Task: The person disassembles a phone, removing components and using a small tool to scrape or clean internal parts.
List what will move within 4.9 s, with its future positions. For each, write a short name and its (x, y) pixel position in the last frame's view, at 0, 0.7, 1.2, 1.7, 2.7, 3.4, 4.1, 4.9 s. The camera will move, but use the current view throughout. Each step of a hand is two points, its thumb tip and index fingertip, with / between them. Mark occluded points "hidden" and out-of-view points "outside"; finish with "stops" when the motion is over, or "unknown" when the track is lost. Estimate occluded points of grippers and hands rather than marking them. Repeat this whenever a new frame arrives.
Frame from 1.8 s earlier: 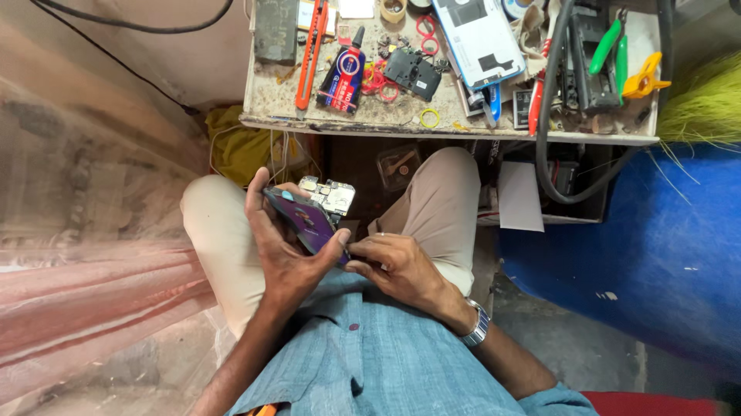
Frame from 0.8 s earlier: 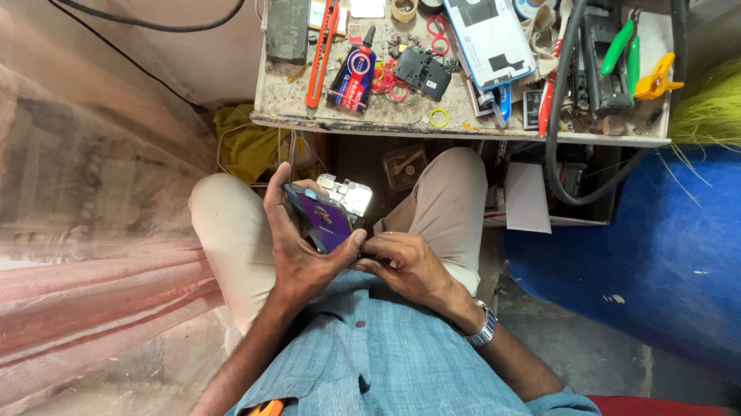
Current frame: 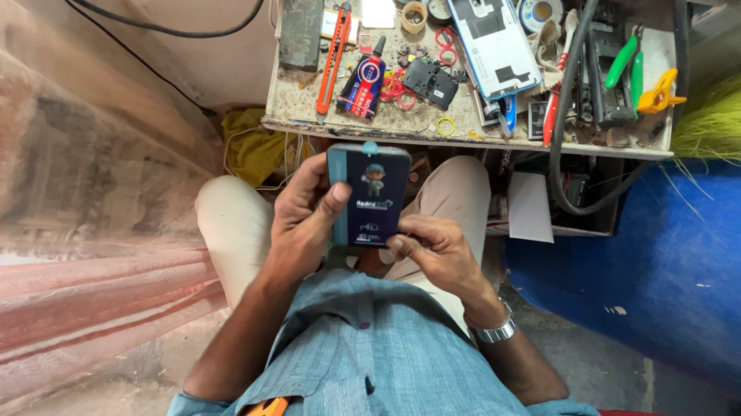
opened smartphone: (369, 196) (387, 145) (392, 108) (384, 119) (359, 144) (330, 190) (339, 188) (360, 170)
phone circuit board: hidden hidden hidden hidden (398, 121) (365, 170) (329, 147) (390, 183)
left hand: (344, 190)/(349, 159) (361, 128)/(366, 97) (367, 90)/(376, 59) (359, 98)/(366, 68) (329, 122)/(338, 98) (311, 170)/(335, 121) (339, 186)/(344, 108) (356, 212)/(374, 149)
right hand: (392, 243)/(385, 236) (432, 188)/(430, 167) (440, 105)/(430, 106) (439, 105)/(432, 111) (439, 111)/(426, 109) (338, 277)/(360, 203) (332, 253)/(377, 190) (383, 202)/(409, 158)

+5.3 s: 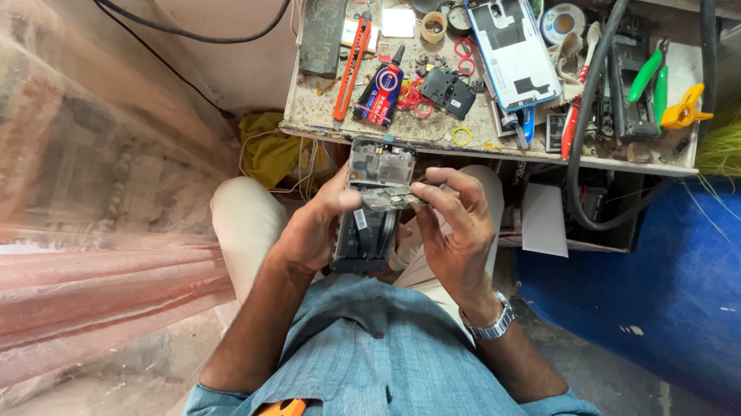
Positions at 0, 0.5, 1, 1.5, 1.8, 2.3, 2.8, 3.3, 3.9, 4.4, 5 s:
opened smartphone: (373, 206) (367, 205) (369, 198) (341, 200) (337, 211) (338, 215) (347, 220) (370, 250) (379, 263) (380, 277) (381, 280)
phone circuit board: (391, 198) (372, 201) (375, 190) (346, 193) (343, 212) (347, 218) (356, 220) (382, 245) (393, 265) (396, 279) (398, 285)
orange utility knife: (352, 68) (352, 68) (352, 68) (352, 68) (356, 58) (355, 57) (396, 146) (422, 212) (408, 230) (407, 242) (408, 244)
left hand: (357, 194)/(388, 159) (360, 189)/(395, 162) (360, 174)/(393, 151) (328, 182)/(358, 148) (328, 201)/(355, 166) (328, 211)/(361, 177) (342, 212)/(370, 171) (367, 241)/(394, 199) (378, 257)/(403, 218) (385, 272)/(404, 233) (386, 277)/(402, 235)
right hand: (413, 202)/(417, 187) (486, 169)/(493, 149) (564, 134)/(579, 135) (469, 98)/(471, 89) (361, 100)/(341, 87) (373, 48)/(370, 45) (424, 182)/(403, 131) (441, 225)/(430, 200) (435, 240)/(415, 217) (437, 247)/(419, 230) (443, 247)/(424, 234)

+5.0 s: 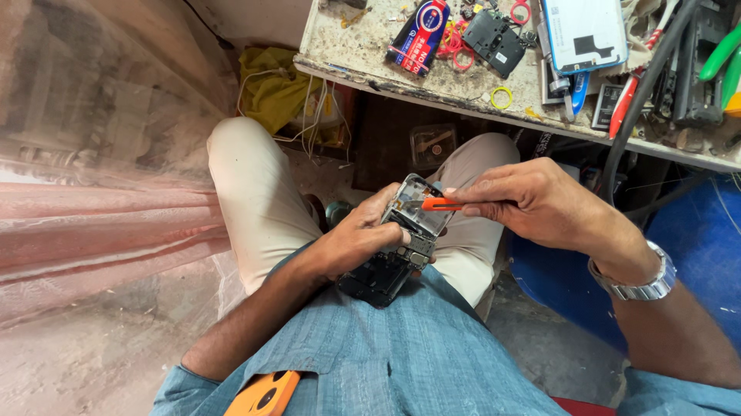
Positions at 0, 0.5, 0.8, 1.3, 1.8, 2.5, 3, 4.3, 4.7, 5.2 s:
orange utility knife: (443, 205) (441, 208) (441, 207) (443, 206) (444, 205) (446, 208) (444, 213) (460, 232) hidden hidden
left hand: (403, 239)/(425, 197) (400, 238)/(423, 196) (402, 235)/(427, 196) (401, 240)/(428, 205) (404, 239)/(432, 204) (403, 241)/(430, 204) (401, 237)/(431, 202) (410, 243)/(431, 234) (410, 244)/(423, 238) (410, 246)/(427, 240)
right hand: (471, 214)/(453, 198) (465, 221)/(449, 202) (463, 221)/(447, 201) (472, 217)/(446, 201) (475, 215)/(451, 201) (481, 217)/(454, 204) (478, 222)/(451, 206) (461, 246)/(457, 217) (444, 247)/(435, 216) (444, 250)/(436, 220)

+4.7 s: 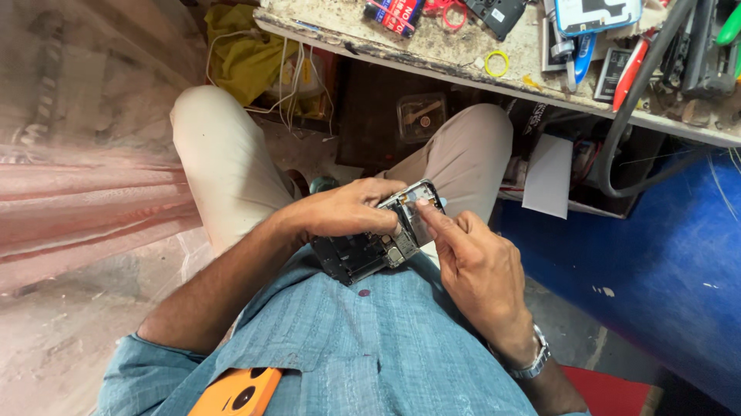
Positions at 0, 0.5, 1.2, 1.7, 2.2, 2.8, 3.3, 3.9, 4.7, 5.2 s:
opened smartphone: (380, 235) (381, 234) (380, 236) (380, 238) (380, 239) (380, 241) (381, 239) (386, 237) (374, 48) (348, 18)
phone circuit board: (398, 243) (400, 244) (401, 246) (401, 248) (401, 249) (400, 252) (402, 248) (400, 248) (364, 50) (339, 26)
orange utility knife: hidden hidden hidden hidden hidden hidden hidden (469, 219) (472, 112) outside
left hand: (394, 228)/(408, 220) (394, 230)/(412, 223) (395, 232)/(409, 225) (396, 233)/(407, 227) (396, 234)/(405, 227) (396, 237)/(417, 225) (397, 234)/(407, 225) (400, 238)/(426, 222) (365, 100)/(393, 0) (336, 68)/outside
right hand: (430, 230)/(421, 197) (430, 233)/(422, 201) (437, 235)/(418, 203) (437, 236)/(419, 203) (436, 237)/(420, 206) (441, 238)/(419, 206) (435, 238)/(418, 205) (456, 225)/(454, 201) (444, 56)/(438, 52) outside

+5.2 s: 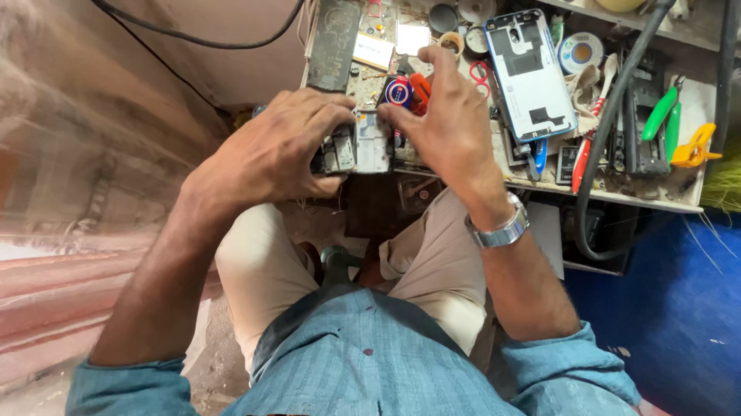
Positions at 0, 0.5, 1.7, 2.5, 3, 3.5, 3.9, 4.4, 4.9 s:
orange utility knife: (421, 90) (436, 47) (396, 134) (392, 130) (391, 129) stops
right hand: (381, 110)/(425, 56) (399, 67)/(432, 29) (405, 149)/(410, 138) (408, 146)/(404, 126) (405, 142)/(401, 127) (402, 140)/(395, 125) stops

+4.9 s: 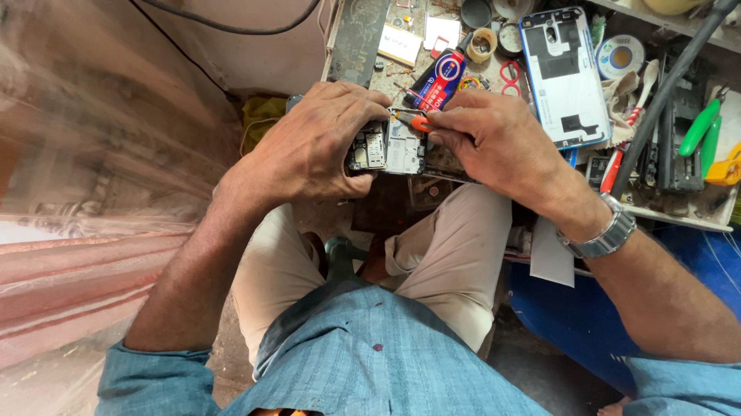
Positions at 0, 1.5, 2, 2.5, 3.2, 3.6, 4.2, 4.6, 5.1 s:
opened smartphone: (370, 143) (371, 142) (371, 143) (371, 143) (403, 161) (403, 206) (376, 230) (371, 242) (366, 247)
phone circuit board: (370, 148) (371, 147) (372, 148) (371, 149) (392, 173) (399, 224) (395, 237) (402, 248) (411, 252)
orange utility knife: (418, 122) (417, 125) (420, 124) (443, 107) (488, 180) (481, 212) (473, 221) (467, 226) (458, 220)
left hand: (366, 173)/(383, 114) (369, 175)/(386, 113) (369, 174)/(385, 116) (369, 174)/(387, 113) (436, 209)/(436, 110) (441, 197)/(428, 160) (421, 189)/(413, 180) (410, 216)/(409, 198) (407, 241)/(388, 209)
right hand: (433, 136)/(428, 118) (433, 138)/(428, 123) (428, 133)/(437, 128) (441, 121)/(447, 110) (448, 171)/(455, 166) (442, 207)/(450, 194) (433, 224)/(431, 211) (428, 229)/(425, 218) (419, 238)/(417, 226)

